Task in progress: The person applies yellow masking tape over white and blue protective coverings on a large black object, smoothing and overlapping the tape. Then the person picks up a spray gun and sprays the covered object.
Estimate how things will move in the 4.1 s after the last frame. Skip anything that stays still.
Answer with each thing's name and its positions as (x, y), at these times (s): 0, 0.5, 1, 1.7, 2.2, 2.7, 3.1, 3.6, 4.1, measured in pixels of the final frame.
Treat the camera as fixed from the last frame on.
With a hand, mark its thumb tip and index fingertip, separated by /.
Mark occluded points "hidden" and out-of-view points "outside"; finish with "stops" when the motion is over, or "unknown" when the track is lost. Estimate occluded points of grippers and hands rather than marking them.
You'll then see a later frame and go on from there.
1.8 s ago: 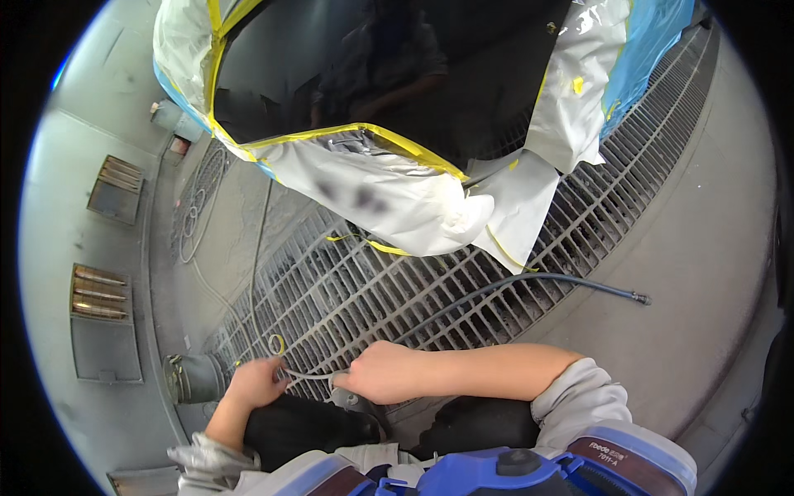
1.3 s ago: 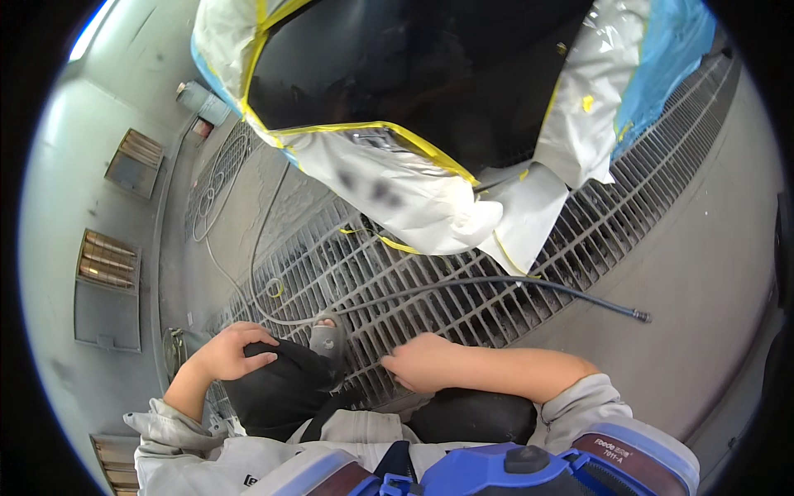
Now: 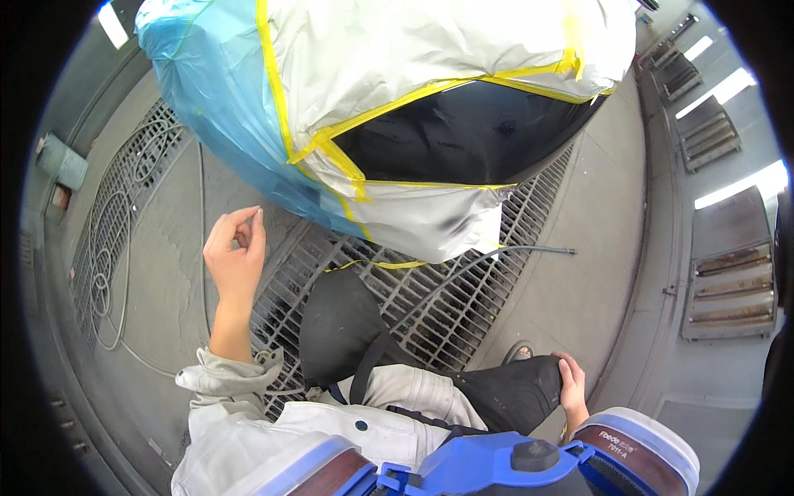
white masking paper sheet with yellow taped edges: (403, 47) (403, 47) (403, 47) (403, 47) (403, 47) (403, 47) (403, 47) (403, 47) (407, 21)
left hand: (257, 214)/(256, 211) (264, 221)/(261, 217) (287, 189)/(282, 184) (304, 169)/(300, 166) (302, 167)/(301, 162) (300, 166)/(301, 164) (296, 170)/(299, 159) outside outside
right hand: (560, 362)/(554, 357) (545, 387)/(568, 364) (549, 376)/(562, 353) (555, 358)/(560, 337) (553, 366)/(560, 346) (553, 373)/(561, 353) (550, 372)/(558, 353) (543, 365)/(551, 350) (539, 368)/(548, 354)

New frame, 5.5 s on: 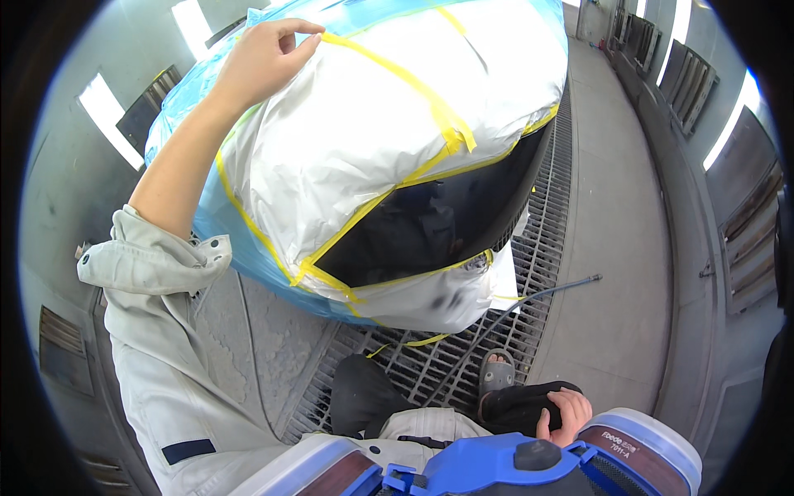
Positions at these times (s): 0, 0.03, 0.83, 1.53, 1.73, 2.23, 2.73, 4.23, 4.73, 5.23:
white masking paper sheet with yellow taped edges: (325, 143) (326, 142) (328, 153) (338, 160) (330, 162) (308, 172) (290, 186) (219, 245) (249, 235) (253, 246)
left hand: (309, 44)/(314, 33) (311, 41)/(314, 29) (361, 68)/(355, 64) (280, 141)/(292, 136) (270, 143)/(282, 137) (224, 167)/(234, 159) (215, 195)/(222, 185) (143, 277)/(145, 267) (202, 263)/(198, 246) (183, 253)/(198, 247)
right hand: (545, 414)/(553, 399) (545, 414)/(553, 399) (545, 416)/(552, 401) (545, 416)/(552, 399) (547, 416)/(555, 399) (548, 416)/(555, 399) (554, 418)/(561, 402) (555, 404)/(559, 386) (563, 407)/(566, 390) (566, 406)/(569, 390)

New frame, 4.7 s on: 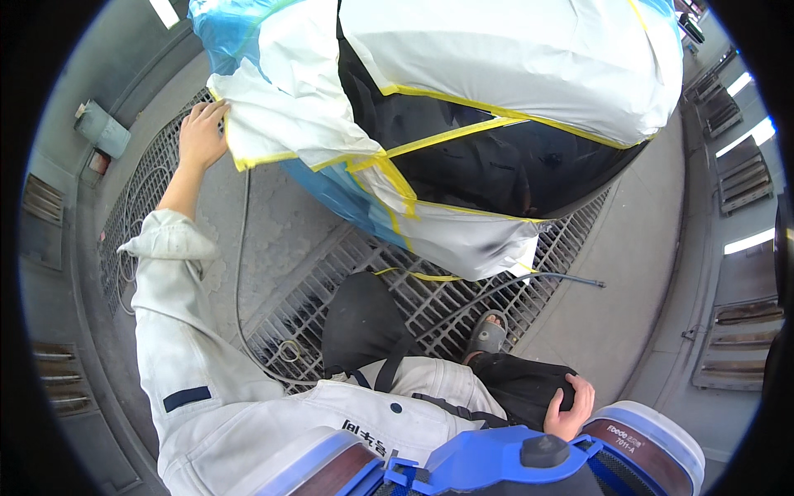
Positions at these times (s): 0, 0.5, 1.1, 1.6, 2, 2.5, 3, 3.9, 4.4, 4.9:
white masking paper sheet with yellow taped edges: (292, 105) (290, 119) (282, 119) (290, 114) (300, 123) (291, 117) (288, 119) (293, 117) (291, 131) (303, 136)
strip of yellow masking tape: (444, 136) (444, 136) (444, 136) (444, 136) (444, 136) (444, 136) (444, 136) (444, 136) (444, 136) (495, 124)
left hand: (225, 124)/(226, 104) (203, 109)/(223, 106) (259, 118)/(212, 80) (304, 136)/(326, 118) (288, 142)/(307, 122) (354, 161)/(367, 144) (358, 157)/(362, 148) (363, 166)/(365, 154) (377, 163)/(373, 161) (387, 153)/(385, 151)
right hand: (560, 394)/(569, 379) (562, 394)/(571, 379) (563, 389)/(571, 374) (560, 391)/(569, 376) (562, 391)/(571, 376) (562, 393)/(570, 378) (561, 391)/(568, 375) (562, 396)/(570, 381) (493, 295)/(486, 285) (402, 147)/(407, 145)

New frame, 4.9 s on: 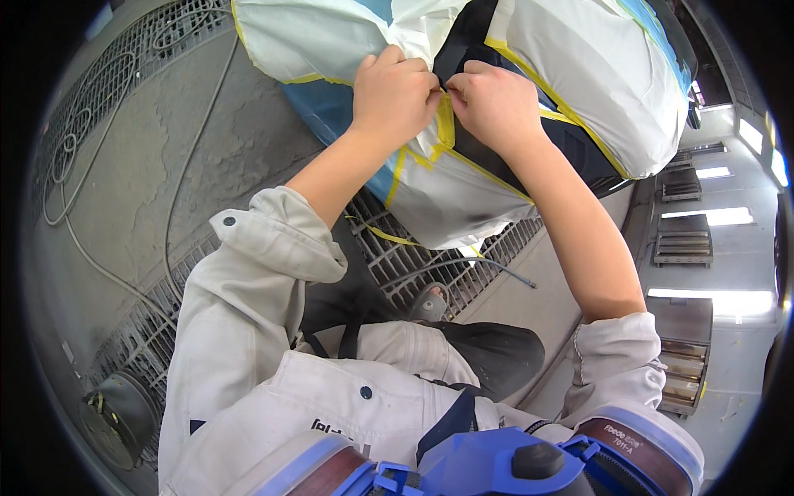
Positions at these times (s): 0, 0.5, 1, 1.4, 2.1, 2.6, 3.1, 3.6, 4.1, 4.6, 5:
white masking paper sheet with yellow taped edges: (341, 40) (337, 42) (343, 45) (344, 43) (344, 49) (349, 49) stops
strip of yellow masking tape: (546, 114) (539, 113) (534, 113) (458, 99) (461, 100) (462, 100) (461, 100) (470, 100) (542, 115) (449, 95) (449, 94)
right hand: (456, 94)/(459, 94) (454, 93)/(461, 96) (460, 103)/(459, 98) (468, 95)/(470, 92) (469, 89)/(473, 86) (469, 88)/(473, 85) (468, 87)/(472, 84) (462, 96)/(461, 88) (458, 97)/(464, 95) (463, 93)/(468, 92) (470, 97)/(471, 93)

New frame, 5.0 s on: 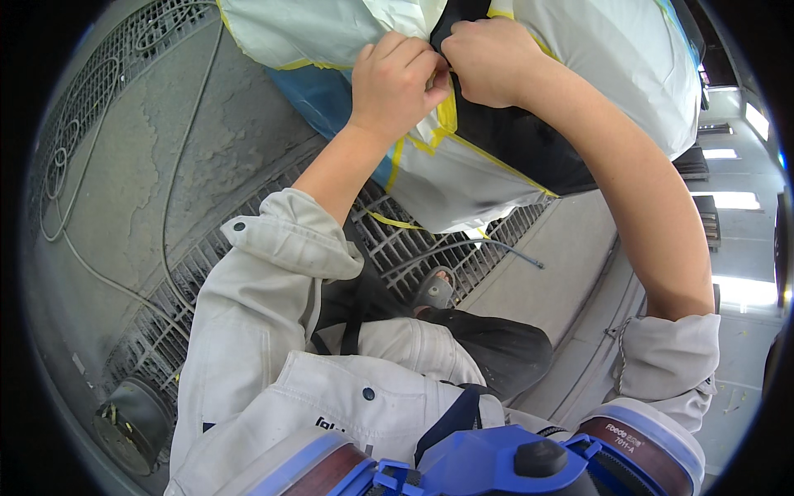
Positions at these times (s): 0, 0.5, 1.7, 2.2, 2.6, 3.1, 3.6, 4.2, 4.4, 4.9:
white masking paper sheet with yellow taped edges: (329, 29) (328, 29) (322, 26) (310, 17) outside stops
strip of yellow masking tape: (449, 68) (455, 71) (481, 73) (487, 72) (507, 77) (550, 87) (584, 84) (574, 49) (591, 28) hidden
left hand: (438, 72)/(433, 74) (440, 74)/(435, 72) (427, 77)/(426, 76) (413, 77)/(418, 70) (459, 69)/(457, 53) (539, 37)/(527, 37) (561, 43)/(548, 32) (557, 12)/outside outside unknown
right hand: (474, 72)/(474, 68) (466, 65)/(470, 63) (483, 56)/(484, 53) (489, 53)/(492, 52) (502, 35)/(502, 29) (556, 34)/(555, 27) (686, 106)/(685, 77) (585, 98)/(559, 85) (586, 98)/(562, 86) (483, 262)/(457, 274)

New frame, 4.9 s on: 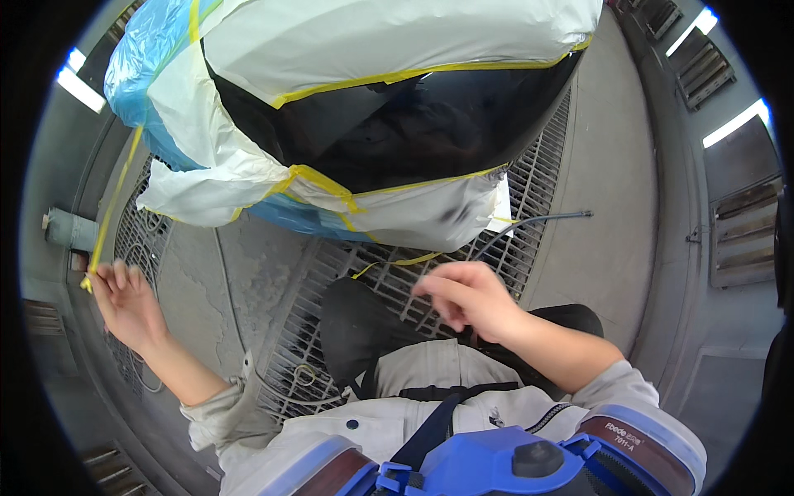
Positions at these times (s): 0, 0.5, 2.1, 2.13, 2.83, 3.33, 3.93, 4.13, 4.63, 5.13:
white masking paper sheet with yellow taped edges: (213, 167) (213, 167) (213, 167) (213, 167) (212, 184) (212, 180) (214, 181) (215, 175) (226, 164) (239, 162)
strip of yellow masking tape: (117, 192) (288, 262) (343, 240) (344, 241) (322, 235) stops
left hand: (94, 282)/(99, 272) (262, 269)/(261, 269) (391, 238)/(380, 226) (393, 239)/(383, 227) (286, 181)/(280, 177) (287, 167)/(282, 169) (277, 193)/(286, 171) (270, 198)/(281, 172) (240, 172)/(240, 137) (220, 180)/(197, 163)
right hand: (424, 278)/(415, 296) (561, 304)/(563, 294) (579, 320)/(580, 310) (579, 320)/(579, 310) (575, 317)/(575, 308) (572, 317)/(572, 308) (569, 314)/(570, 304) (566, 311)/(567, 301) stops

